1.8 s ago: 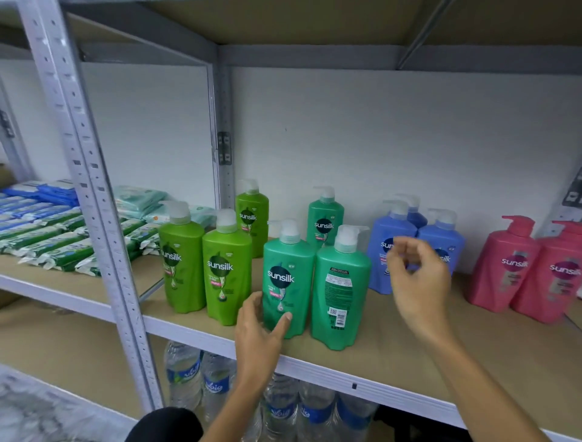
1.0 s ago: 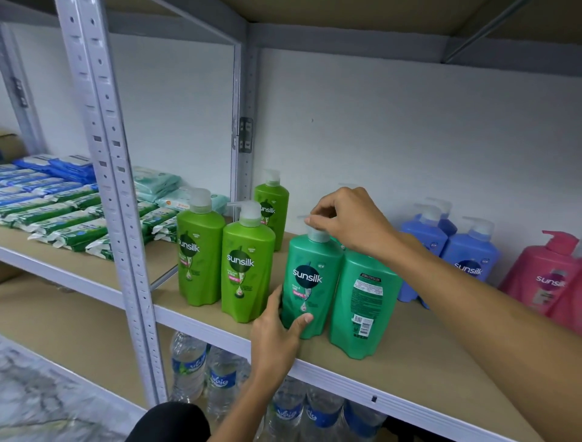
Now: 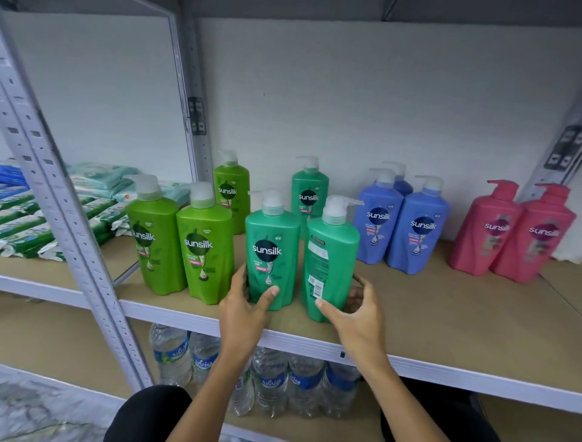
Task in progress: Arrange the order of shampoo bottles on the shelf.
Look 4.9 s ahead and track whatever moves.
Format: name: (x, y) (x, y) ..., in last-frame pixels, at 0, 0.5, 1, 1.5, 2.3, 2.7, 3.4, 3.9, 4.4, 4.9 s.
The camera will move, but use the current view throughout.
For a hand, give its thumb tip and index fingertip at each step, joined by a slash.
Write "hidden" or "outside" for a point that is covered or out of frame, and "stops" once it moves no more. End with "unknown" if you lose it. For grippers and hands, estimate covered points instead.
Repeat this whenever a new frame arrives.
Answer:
teal Sunsilk pump bottle: (272, 255) (277, 254) (279, 254) (271, 251) (265, 234) (292, 201) (290, 184) (296, 188) stops
left hand: (279, 288)/(253, 262) (277, 288)/(250, 262) (276, 290)/(251, 263) (277, 291)/(253, 264) (276, 280)/(259, 262) (282, 250)/(269, 237) (285, 238)/(275, 224) (273, 251)/(262, 240) (292, 216)/(294, 211) (330, 191)/(324, 184)
right hand: (317, 302)/(346, 275) (331, 313)/(338, 262) (314, 309)/(336, 278) (322, 302)/(335, 278) (327, 294)/(331, 270) (327, 291)/(335, 266) (330, 296)/(337, 262) (327, 297)/(333, 269) stops

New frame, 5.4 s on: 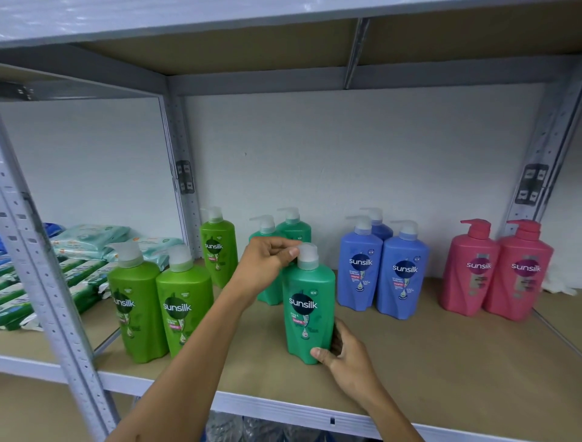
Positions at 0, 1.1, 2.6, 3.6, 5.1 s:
teal Sunsilk pump bottle: (308, 307) (311, 288) (307, 264) stops
lime green Sunsilk pump bottle: (138, 306) (138, 306) (138, 306) (141, 304) (153, 301)
lime green Sunsilk pump bottle: (185, 304) (185, 304) (185, 304) (185, 304) (201, 309)
left hand: (296, 250)/(303, 243) (262, 316)/(266, 309) (266, 321)/(260, 303) (143, 332)/(114, 312) (156, 337)/(144, 313)
right hand: (313, 355)/(316, 323) (314, 328)/(322, 304) (317, 323)/(316, 298) (202, 276)/(205, 264) (182, 350)/(201, 313)

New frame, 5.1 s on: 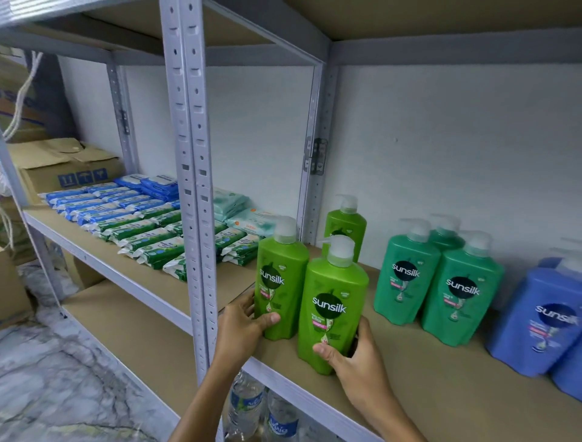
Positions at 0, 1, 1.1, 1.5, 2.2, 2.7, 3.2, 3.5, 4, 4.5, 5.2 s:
lime green Sunsilk pump bottle: (280, 283) (315, 251) (314, 251) (315, 250) (323, 248) (323, 248) (323, 248) (323, 248) (323, 248) (323, 248) (317, 247)
lime green Sunsilk pump bottle: (332, 310) (403, 312) (403, 312) (403, 312) (402, 315) (417, 326) (414, 326) (413, 326) (406, 323) (369, 297) (354, 267)
left hand: (278, 322)/(269, 293) (317, 276)/(304, 256) (317, 277)/(305, 256) (321, 281)/(304, 258) (404, 246)/(401, 236) (416, 254)/(424, 251) (403, 248)/(416, 252) (401, 248)/(411, 251) (388, 274)/(390, 274) (304, 306)/(306, 304) (324, 280)/(303, 252)
right hand: (311, 351)/(334, 315) (389, 345)/(415, 311) (388, 345)/(414, 311) (387, 345)/(413, 311) (389, 353)/(408, 325) (395, 363)/(415, 333) (395, 361)/(417, 333) (395, 361)/(418, 333) (399, 364)/(415, 333) (362, 336)/(378, 314) (347, 297)/(372, 284)

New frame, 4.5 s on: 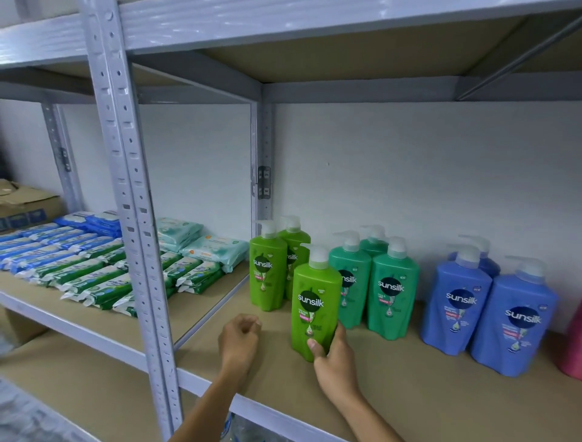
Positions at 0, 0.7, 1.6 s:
lime green Sunsilk pump bottle: (315, 306) (303, 280) (301, 277)
left hand: (257, 324)/(259, 321) (276, 297)/(255, 272) (264, 311)/(238, 284)
right hand: (312, 342)/(324, 321) (298, 309)/(320, 293) (301, 318)/(320, 300)

